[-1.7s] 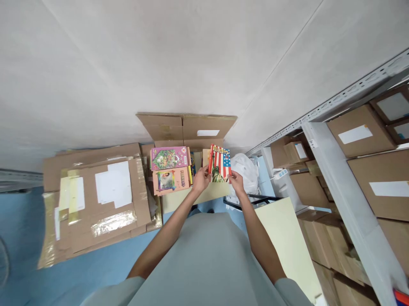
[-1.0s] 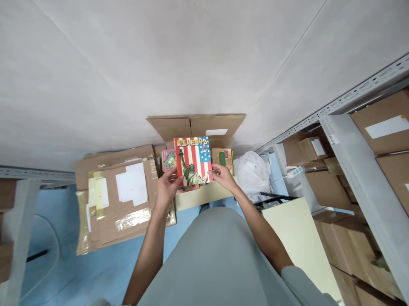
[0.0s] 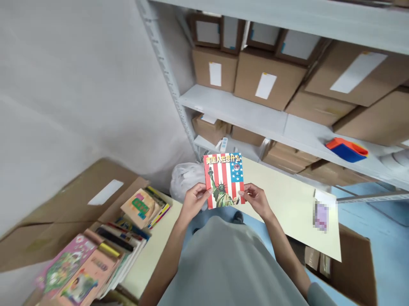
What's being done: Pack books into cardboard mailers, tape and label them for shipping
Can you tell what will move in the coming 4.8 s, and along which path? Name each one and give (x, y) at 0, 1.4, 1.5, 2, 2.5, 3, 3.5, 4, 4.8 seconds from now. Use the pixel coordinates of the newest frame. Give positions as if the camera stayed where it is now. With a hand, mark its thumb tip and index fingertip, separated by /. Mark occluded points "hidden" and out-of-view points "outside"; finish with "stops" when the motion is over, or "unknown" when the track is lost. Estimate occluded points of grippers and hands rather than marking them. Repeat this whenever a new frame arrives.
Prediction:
book with American flag cover: (224, 180) (296, 170) (299, 170) (283, 166) (285, 171) (288, 171) (281, 163) (281, 163) (286, 173)
left hand: (214, 190)/(212, 190) (286, 165)/(278, 167) (289, 166)/(281, 167) (283, 169)/(277, 168) (278, 178)/(272, 167) (278, 167)/(268, 159) (284, 186)/(281, 169) (278, 171)/(273, 165) (284, 173)/(277, 173)
right hand: (239, 192)/(240, 192) (318, 170)/(301, 166) (320, 170)/(303, 166) (297, 172)/(289, 166) (299, 170)/(286, 170) (305, 170)/(290, 168) (286, 171)/(278, 165) (296, 167)/(293, 158) (298, 172)/(275, 165)

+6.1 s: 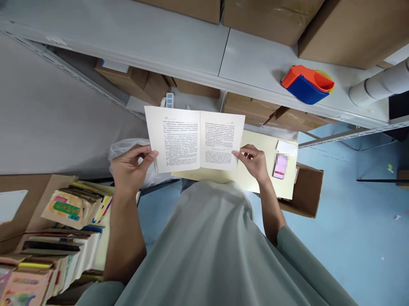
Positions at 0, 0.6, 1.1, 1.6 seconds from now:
left hand: (158, 151)/(154, 150) (161, 153)/(160, 150) (179, 142)/(182, 140) (183, 145)/(188, 142)
right hand: (233, 151)/(235, 155) (229, 146)/(230, 148) (207, 144)/(210, 150) (203, 140)/(204, 143)

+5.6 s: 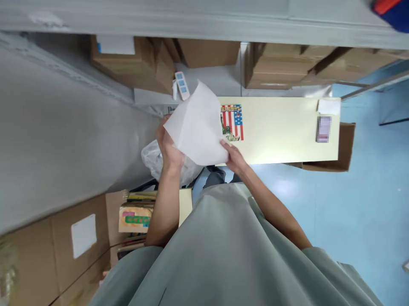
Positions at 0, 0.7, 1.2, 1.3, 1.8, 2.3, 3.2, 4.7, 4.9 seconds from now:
book with American flag cover: (231, 122) (231, 122) (231, 122) (231, 122) (231, 122) (231, 122) (228, 124) (263, 135) (263, 135)
white foam wrapping sheet: (197, 128) (285, 124) (287, 127) (287, 128) (284, 128) (279, 129) (281, 133) (277, 133) (276, 133)
left hand: (179, 119)/(185, 125) (251, 134)/(253, 127) (273, 139)/(267, 125) (269, 140)/(263, 126) (267, 144)/(255, 128) (262, 144)/(254, 129) (222, 133)/(220, 135) (242, 141)/(237, 139) (242, 142)/(240, 143)
right hand: (221, 140)/(218, 141) (318, 123)/(314, 131) (315, 123)/(312, 130) (315, 124)/(312, 131) (277, 136)/(277, 124) (284, 143)/(286, 132) (232, 144)/(236, 131) (273, 138)/(271, 141) unknown

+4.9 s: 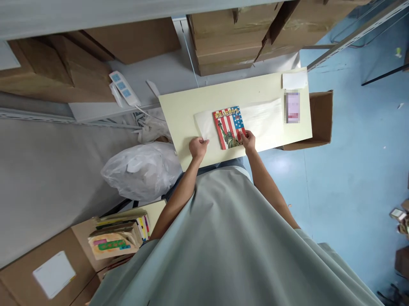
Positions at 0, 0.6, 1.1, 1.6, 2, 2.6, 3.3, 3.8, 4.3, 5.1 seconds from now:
book with American flag cover: (230, 127) (229, 127) (231, 125) (229, 126) (241, 119) (253, 116) (250, 118) (240, 126) (258, 116) (257, 118)
white foam wrapping sheet: (243, 123) (245, 123) (251, 120) (248, 120) (258, 115) (258, 114) (253, 117) (243, 123) (258, 116) (256, 118)
left hand: (208, 140)/(206, 142) (207, 139)/(204, 142) (232, 134)/(232, 135) (225, 136)/(219, 138) (239, 133)/(238, 132) (260, 129)/(256, 125) (242, 128)/(238, 126) (237, 131)/(233, 134) (261, 122)/(258, 119) (244, 133)/(242, 130)

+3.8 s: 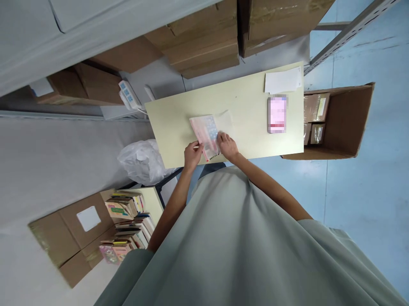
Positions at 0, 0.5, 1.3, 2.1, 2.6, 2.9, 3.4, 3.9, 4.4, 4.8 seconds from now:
book with American flag cover: (206, 137) (225, 128) (230, 128) (184, 126) (156, 123) stops
white foam wrapping sheet: (210, 134) (225, 128) (230, 128) (184, 126) (156, 123) stops
left hand: (204, 142)/(203, 143) (234, 133)/(230, 129) (220, 141)/(219, 138) (180, 139)/(181, 132) (158, 141)/(158, 135) (155, 161)/(155, 157) (154, 211)/(156, 206) (149, 258)/(152, 250) (174, 260)/(160, 258) (168, 266)/(157, 262)
right hand: (221, 141)/(217, 133) (237, 133)/(234, 131) (246, 133)/(245, 130) (201, 132)/(204, 131) (179, 130)/(179, 126) (172, 141)/(177, 140) (168, 189)/(173, 184) (161, 233)/(167, 224) (151, 266)/(157, 255) (144, 276)/(152, 263)

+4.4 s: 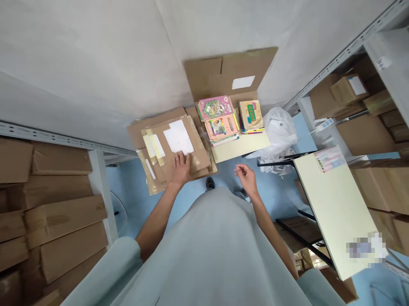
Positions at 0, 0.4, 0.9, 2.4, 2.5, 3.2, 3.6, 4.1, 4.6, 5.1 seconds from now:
cardboard mailer box with white label: (171, 144) (171, 140) (121, 124) (363, 208) (364, 208) (368, 206) (379, 212) (377, 211) (384, 213) (382, 212)
left hand: (189, 173)/(188, 154) (189, 170)/(189, 153) (117, 146)/(113, 148) (360, 193)/(344, 183) (362, 193)/(346, 184) (358, 193)/(357, 191) (386, 195)/(362, 193) (380, 202)/(360, 190) (381, 198)/(372, 180) (371, 200)/(376, 196)
right hand: (236, 166)/(235, 167) (231, 163)/(231, 164) (237, 152)/(236, 153) (379, 240)/(368, 239) (380, 239)/(369, 239) (379, 228)/(374, 223) (403, 236)/(391, 226) (402, 230)/(391, 222) (406, 235)/(403, 231) (393, 233)/(404, 229)

